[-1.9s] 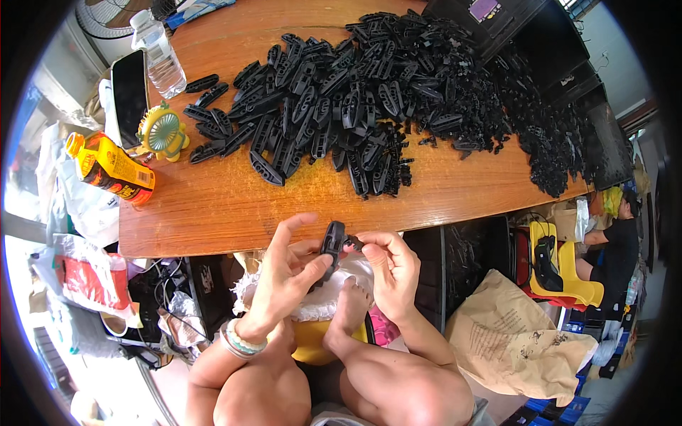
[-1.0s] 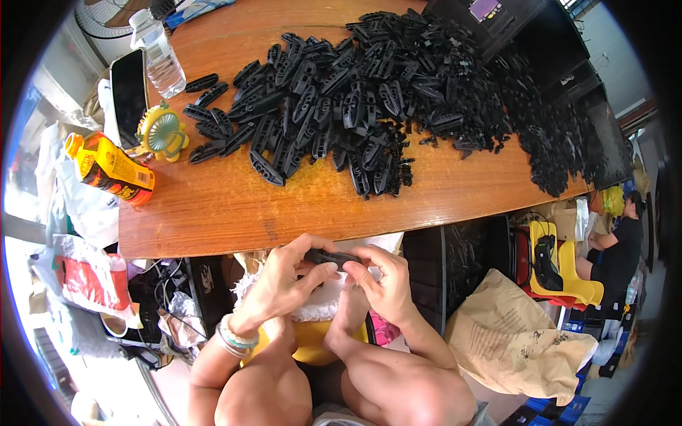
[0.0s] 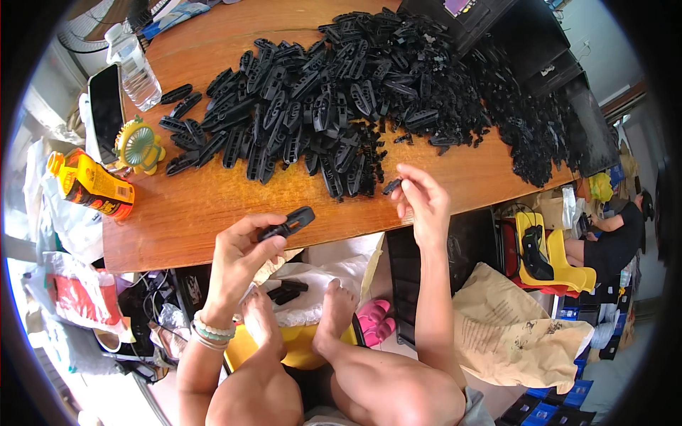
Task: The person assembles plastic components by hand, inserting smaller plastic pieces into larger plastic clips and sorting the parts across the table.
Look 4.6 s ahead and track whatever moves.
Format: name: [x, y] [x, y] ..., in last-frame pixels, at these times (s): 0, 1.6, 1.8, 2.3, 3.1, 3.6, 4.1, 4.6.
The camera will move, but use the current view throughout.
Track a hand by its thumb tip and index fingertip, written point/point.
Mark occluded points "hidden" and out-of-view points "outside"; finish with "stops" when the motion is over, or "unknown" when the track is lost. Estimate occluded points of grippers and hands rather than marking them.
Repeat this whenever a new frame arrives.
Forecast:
black plastic clip: [288, 225] [310, 257] [306, 252] hidden hidden hidden hidden hidden
small black plastic insert: [391, 186] [323, 256] hidden hidden hidden hidden hidden hidden
bunch of black plastic clips: [300, 119] [300, 119] [300, 119] [300, 119] [300, 119] [300, 119] [304, 141] [294, 146]
left hand: [280, 241]/[280, 220] [315, 267]/[312, 247] [308, 264]/[303, 247] [305, 279]/[308, 253] [239, 256]/[234, 249] [277, 232]/[263, 195] [297, 154]/[283, 113] [286, 145]/[273, 126]
right hand: [401, 181]/[397, 170] [335, 255]/[336, 248] [327, 263]/[329, 244] [352, 259]/[358, 243] [373, 251]/[384, 238] [401, 180]/[403, 167] [313, 166]/[331, 124] [346, 170]/[349, 157]

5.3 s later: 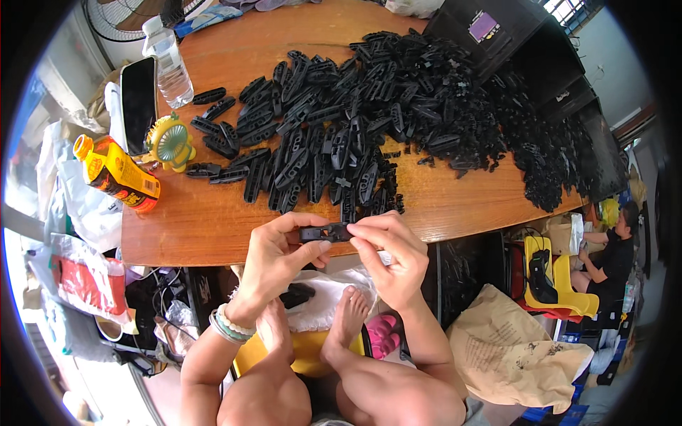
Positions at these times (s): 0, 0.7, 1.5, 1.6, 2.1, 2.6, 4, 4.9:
black plastic clip: [325, 232] [327, 252] [199, 295] [204, 297] [213, 275] hidden hidden hidden
small black plastic insert: hidden [341, 254] [385, 233] [385, 237] [355, 248] [347, 253] hidden hidden
left hand: [323, 243]/[321, 220] [329, 262]/[311, 248] [194, 301]/[188, 287] [199, 298]/[192, 288] [211, 280]/[207, 282] [205, 287]/[208, 289] [309, 291]/[302, 275] [300, 184]/[305, 170]
right hand: [358, 235]/[353, 222] [353, 257]/[349, 244] [392, 240]/[388, 231] [389, 243]/[385, 233] [364, 253]/[360, 245] [357, 259]/[354, 250] [332, 296]/[326, 279] [361, 211]/[363, 203]

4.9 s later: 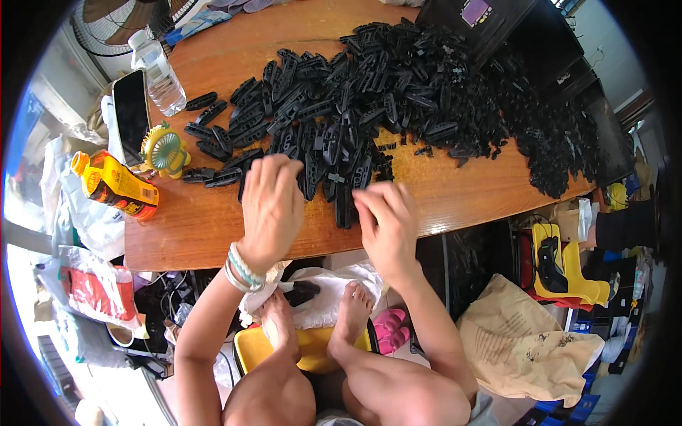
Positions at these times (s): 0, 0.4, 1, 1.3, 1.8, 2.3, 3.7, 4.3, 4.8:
black plastic clip: hidden hidden [327, 245] [319, 246] [321, 249] [331, 269] hidden hidden hidden
small black plastic insert: hidden hidden [339, 231] [331, 247] [332, 248] hidden hidden hidden hidden
black plastic clip: hidden hidden [343, 205] [343, 205] [343, 205] [343, 205] hidden [356, 249] [309, 248]
left hand: [296, 182]/[300, 168] [318, 182]/[306, 179] [319, 246]/[318, 209] [318, 260]/[306, 228] [324, 258]/[310, 236] [328, 273]/[317, 257] [336, 331]/[357, 315] [353, 281]/[360, 260] [312, 260]/[306, 241]
right hand: [360, 206]/[362, 199] [337, 180]/[346, 174] [345, 232]/[341, 228] [345, 240]/[350, 235] [339, 252]/[344, 243] [344, 280]/[341, 265] [434, 240]/[434, 242] [360, 266]/[355, 263] [353, 206]/[357, 200]

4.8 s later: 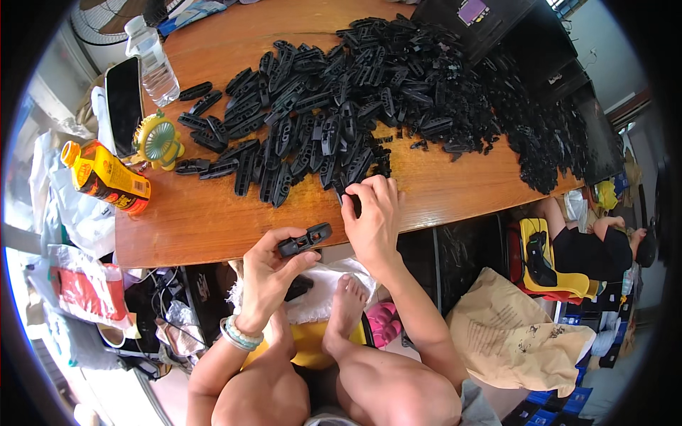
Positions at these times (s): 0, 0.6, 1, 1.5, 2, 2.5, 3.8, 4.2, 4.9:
black plastic clip: [305, 240] [317, 245] [319, 254] [322, 265] hidden hidden hidden hidden hidden
small black plastic insert: hidden [362, 213] [331, 252] hidden hidden hidden hidden hidden hidden
black plastic clip: [281, 185] [281, 185] [281, 185] [281, 185] [269, 195] [262, 207] [316, 246] [337, 265] hidden
small black plastic insert: hidden hidden hidden hidden hidden [314, 179] [327, 243] hidden hidden
left hand: [307, 252]/[300, 233] [317, 256]/[310, 237] [323, 265]/[320, 244] [313, 260]/[305, 246] [267, 208]/[260, 190] [259, 221]/[255, 203] [321, 253]/[315, 239] [334, 267]/[334, 256] [323, 208]/[333, 192]
right hand: [346, 198]/[350, 192] [373, 221]/[361, 206] [341, 252]/[337, 240] [334, 276]/[330, 258] [306, 190]/[298, 181] [320, 180]/[317, 163] [342, 248]/[338, 234] [347, 271]/[343, 253] [357, 259]/[357, 248]

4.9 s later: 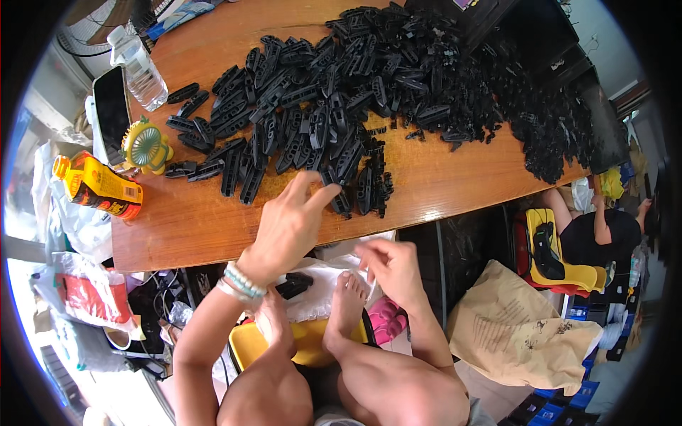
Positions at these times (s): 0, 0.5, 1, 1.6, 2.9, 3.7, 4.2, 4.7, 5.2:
black plastic clip: [336, 193] [305, 188] [299, 203] [314, 224] hidden hidden hidden hidden hidden
black plastic clip: hidden hidden hidden hidden [323, 185] [321, 235] [341, 256] hidden hidden
small black plastic insert: hidden hidden hidden hidden [369, 208] [332, 234] hidden hidden hidden
black plastic clip: hidden hidden hidden hidden hidden [317, 163] [317, 163] [328, 163] [324, 183]
left hand: [319, 205]/[328, 188] [303, 200]/[298, 178] [300, 210]/[292, 191] [319, 229]/[312, 214] [304, 187]/[300, 181] [325, 246]/[322, 226] [339, 261]/[335, 244] [316, 176]/[305, 171] [317, 195]/[309, 181]
right hand: [357, 257]/[358, 246] [363, 186]/[362, 180] [368, 173]/[369, 168] [335, 212]/[339, 208] [367, 215]/[371, 208] [345, 239]/[342, 222] [360, 263]/[356, 254] [347, 202]/[353, 195] [360, 211]/[363, 200]

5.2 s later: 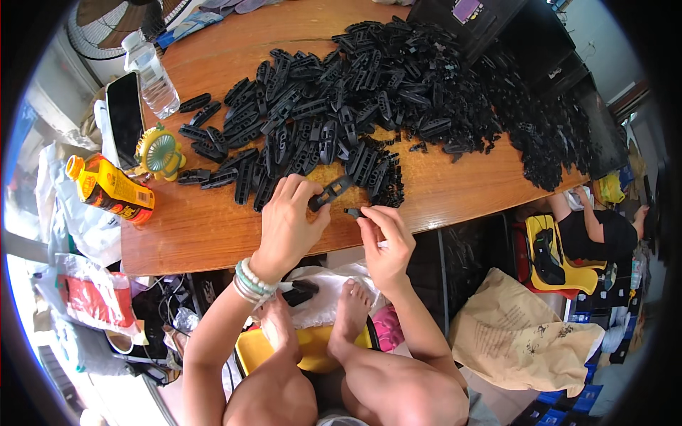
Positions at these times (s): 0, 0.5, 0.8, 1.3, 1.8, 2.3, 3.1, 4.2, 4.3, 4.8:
black plastic clip: [330, 193] [330, 234] [341, 234] [336, 241] [336, 248] hidden hidden hidden hidden hidden
small black plastic insert: [353, 212] [341, 231] [347, 227] [344, 238] hidden hidden hidden hidden hidden hidden
black plastic clip: hidden hidden hidden hidden hidden hidden [322, 190] [333, 240] [341, 266] hidden
black plastic clip: hidden hidden hidden hidden hidden hidden [295, 161] [295, 161] [295, 161] [314, 162]
left hand: [323, 205]/[315, 192] [330, 243]/[328, 227] [336, 244]/[328, 226] [333, 248]/[313, 225] [334, 257]/[316, 241] [329, 156]/[313, 148] [315, 206]/[307, 185] [335, 241]/[332, 230] [330, 224]/[324, 205] [313, 168]/[299, 158]
right hand: [363, 219]/[366, 209] [356, 236]/[353, 226] [359, 233]/[358, 221] [359, 243]/[357, 229] [352, 255]/[353, 235] [373, 231]/[373, 223] [379, 183]/[384, 179] [349, 252]/[346, 233] [359, 263]/[352, 248] [405, 146]/[406, 140]

